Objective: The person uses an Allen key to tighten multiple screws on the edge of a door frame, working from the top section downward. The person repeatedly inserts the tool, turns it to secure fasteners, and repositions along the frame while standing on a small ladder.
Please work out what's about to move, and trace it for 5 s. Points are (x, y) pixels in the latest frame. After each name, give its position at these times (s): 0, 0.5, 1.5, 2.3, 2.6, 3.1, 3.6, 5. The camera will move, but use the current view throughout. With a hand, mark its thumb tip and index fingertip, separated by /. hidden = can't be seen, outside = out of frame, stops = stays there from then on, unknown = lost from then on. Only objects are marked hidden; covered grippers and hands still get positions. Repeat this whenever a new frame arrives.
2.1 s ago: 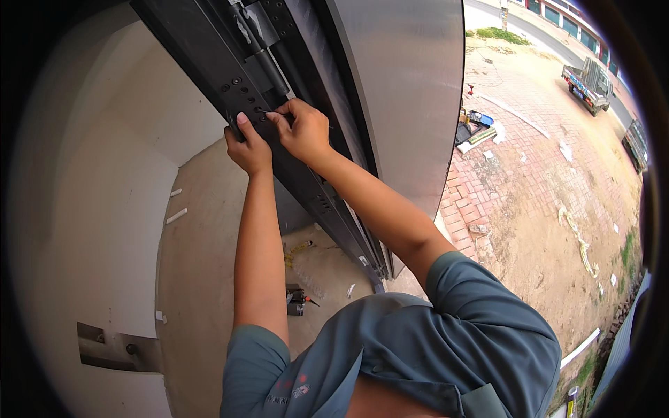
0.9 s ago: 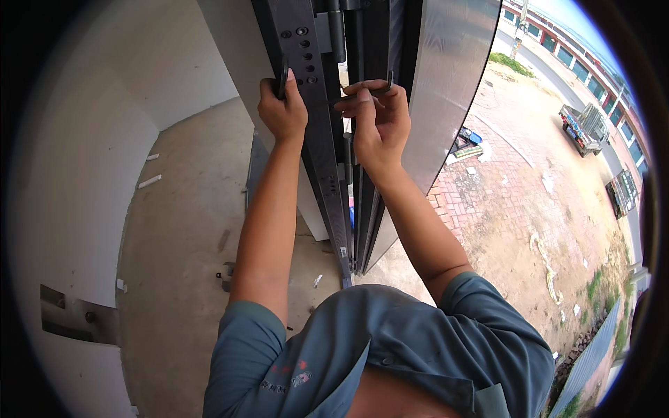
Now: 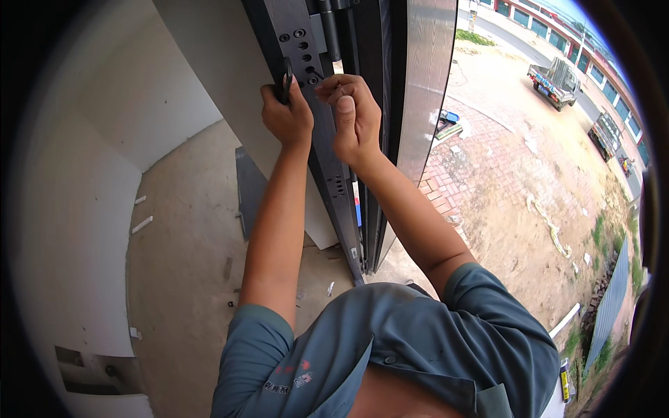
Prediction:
small thin Allen key: (326, 80) (315, 79) (316, 97) (322, 85) (313, 106) (342, 108) (332, 82) (338, 85)
large black Allen key: (286, 83) (285, 83) (287, 87) (289, 97) (294, 95) (302, 87) (298, 87) (320, 270)
left hand: (291, 75)/(286, 89) (291, 76)/(285, 91) (300, 81)/(293, 93) (289, 88)/(278, 103) (291, 84)/(278, 102) (296, 75)/(285, 98) (296, 74)/(284, 96) (322, 266)/(323, 277)
right hand: (335, 92)/(333, 96) (325, 88)/(319, 92) (297, 86)/(306, 104) (322, 91)/(317, 97) (312, 117)/(300, 107) (338, 127)/(337, 106) (336, 115)/(327, 96) (343, 92)/(343, 91)

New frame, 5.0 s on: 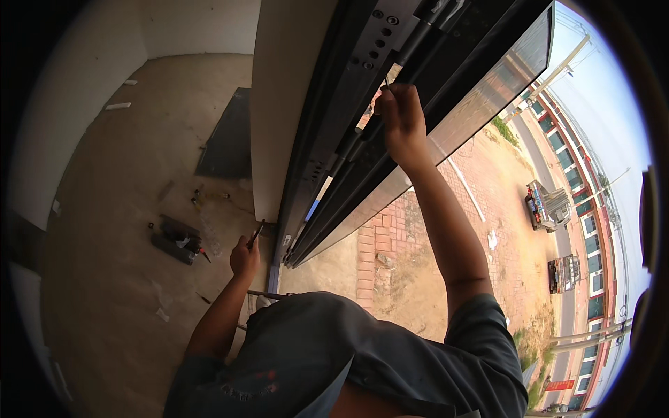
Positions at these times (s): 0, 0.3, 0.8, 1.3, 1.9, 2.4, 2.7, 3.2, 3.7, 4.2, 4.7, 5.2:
small thin Allen key: (387, 85) (377, 69) (368, 74) (358, 84) (347, 95) (364, 94) (364, 93) (364, 87) (367, 94) (361, 93) (377, 90) (397, 83)
large black Allen key: (253, 238) (232, 284) (273, 162) (372, 65) (341, 56) (343, 52) (356, 54) (365, 48) (365, 45) (363, 41) (364, 38) (369, 42)
left hand: (257, 235)/(252, 246) (234, 284)/(230, 294) (284, 153)/(269, 160) (365, 72)/(349, 68) (348, 65)/(332, 68) (352, 64)/(338, 72) (360, 64)/(343, 75) (373, 62)/(350, 66) (379, 58)/(355, 57) (376, 57)/(349, 54) (378, 57)/(348, 62) (385, 57)/(351, 67)
right hand: (387, 94)/(387, 92) (373, 77)/(374, 82) (363, 72)/(370, 86) (356, 77)/(361, 96) (348, 118)/(351, 128) (380, 121)/(382, 131) (367, 117)/(372, 126) (357, 113)/(360, 122) (363, 111)/(370, 121) (355, 113)/(362, 121) (377, 114)/(385, 121) (409, 109)/(417, 116)

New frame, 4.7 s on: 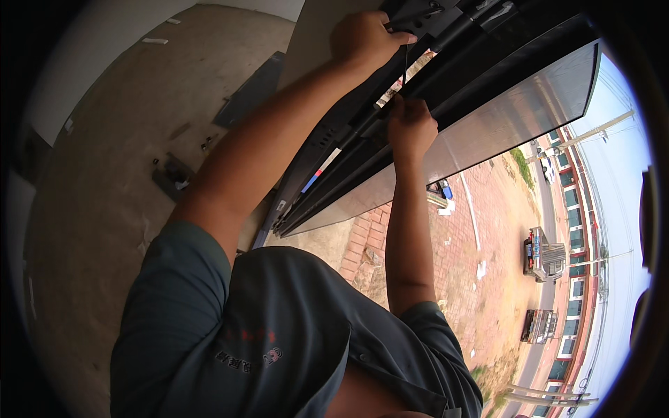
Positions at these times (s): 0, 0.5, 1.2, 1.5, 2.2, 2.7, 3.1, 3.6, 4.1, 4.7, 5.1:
small thin Allen key: (405, 73) (425, 71) (448, 66) (454, 57) (431, 76) (391, 73) (390, 68) (392, 70) (421, 71) (415, 74) (421, 74)
large black Allen key: (403, 21) (408, 26) (406, 35) (400, 30) (400, 29) (399, 29) (399, 25) (401, 23) stops
right hand: (399, 97)/(405, 106) (432, 100)/(438, 110) (476, 87)/(481, 90) (484, 68)/(494, 77) (442, 104)/(448, 105) (373, 95)/(381, 104) (369, 90)/(376, 100) (376, 92)/(381, 99) (422, 106)/(431, 110) (416, 100)/(424, 107) (423, 100)/(430, 107)

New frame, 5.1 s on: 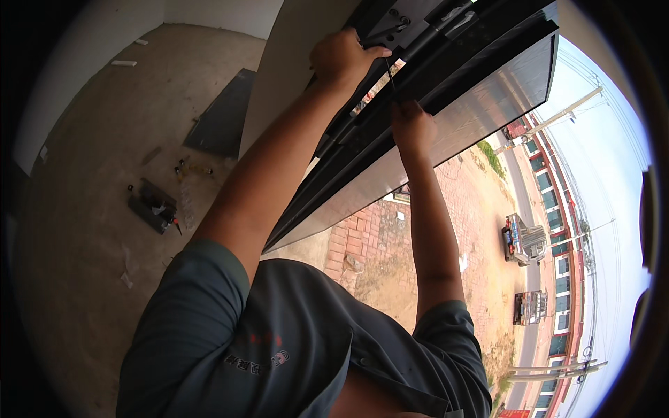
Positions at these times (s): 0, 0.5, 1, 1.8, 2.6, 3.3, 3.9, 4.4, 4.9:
small thin Allen key: (392, 80) (394, 82) (416, 75) (398, 32) (331, 153) (339, 75) (350, 54) (356, 66) (358, 63)
large black Allen key: (376, 37) (375, 36) (374, 37) (380, 50) (286, 179) (331, 123) (346, 92) (332, 67) (322, 64)
left hand: (389, 57)/(353, 52) (389, 57)/(354, 53) (390, 54)/(351, 55) (381, 52)/(371, 47) (315, 153)/(312, 154) (338, 94)/(331, 89) (353, 66)/(336, 61) (358, 57)/(357, 100) (351, 53)/(360, 81)
right hand: (394, 104)/(401, 110) (398, 105)/(406, 112) (435, 93)/(442, 97) (415, 28)/(398, 16) (352, 156)/(356, 152) (360, 64)/(344, 57) (367, 48)/(355, 41) (365, 46)/(356, 54) (374, 45)/(358, 48)

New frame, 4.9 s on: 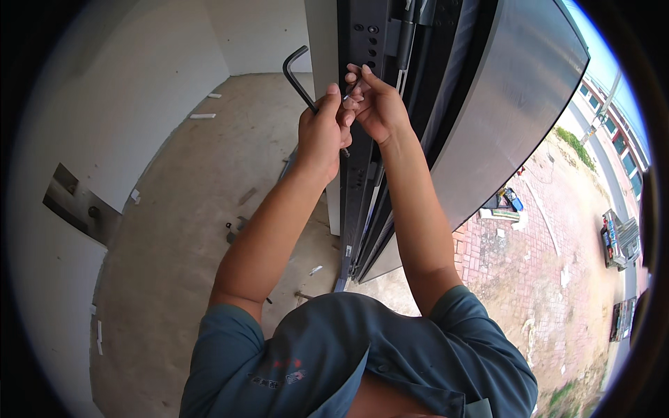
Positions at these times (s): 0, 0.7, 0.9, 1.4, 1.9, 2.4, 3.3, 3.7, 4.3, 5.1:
small thin Allen key: (352, 88) (347, 116) (351, 190) (322, 248) hidden hidden (293, 35) (313, 47) hidden hidden
large black Allen key: (310, 103) (312, 149) (318, 220) (293, 247) (326, 257) (332, 253) (371, 255) (395, 244) (415, 153) (421, 53)
left hand: (332, 83)/(354, 105) (333, 149)/(342, 150) (325, 213)/(332, 211) (301, 230)/(323, 239) (324, 258)/(323, 255) (330, 266)/(337, 248) outside outside outside/(359, 2) outside
right hand: (367, 63)/(354, 72) (352, 102)/(345, 112) (357, 166)/(349, 174) (327, 255)/(331, 250) (331, 255)/(330, 245) (332, 260)/(328, 258) (371, 258)/(370, 255) (384, 241)/(385, 235) (374, 151)/(374, 139) (402, 83)/(384, 79)

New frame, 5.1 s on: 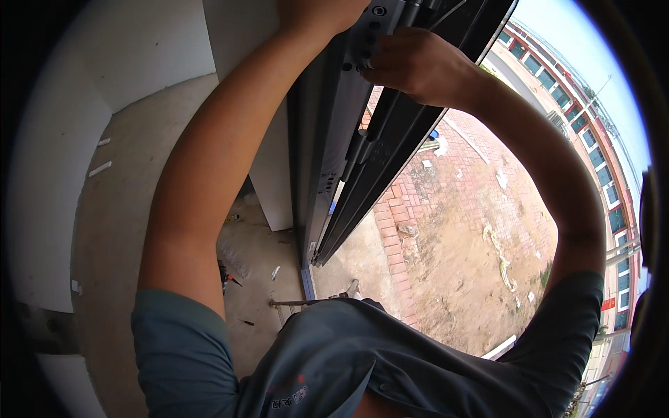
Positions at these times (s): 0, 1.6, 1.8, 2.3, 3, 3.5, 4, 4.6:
large black Allen key: (413, 37) (413, 68) (403, 88) (355, 102) (353, 106) (416, 77) (387, 49) (391, 50)
right hand: (388, 72)/(368, 69) (387, 80)/(411, 62) (379, 88)/(410, 94) (358, 93)/(339, 127) (357, 100)/(329, 129) (400, 88)/(406, 82) (395, 66)/(416, 51) (389, 65)/(412, 55)

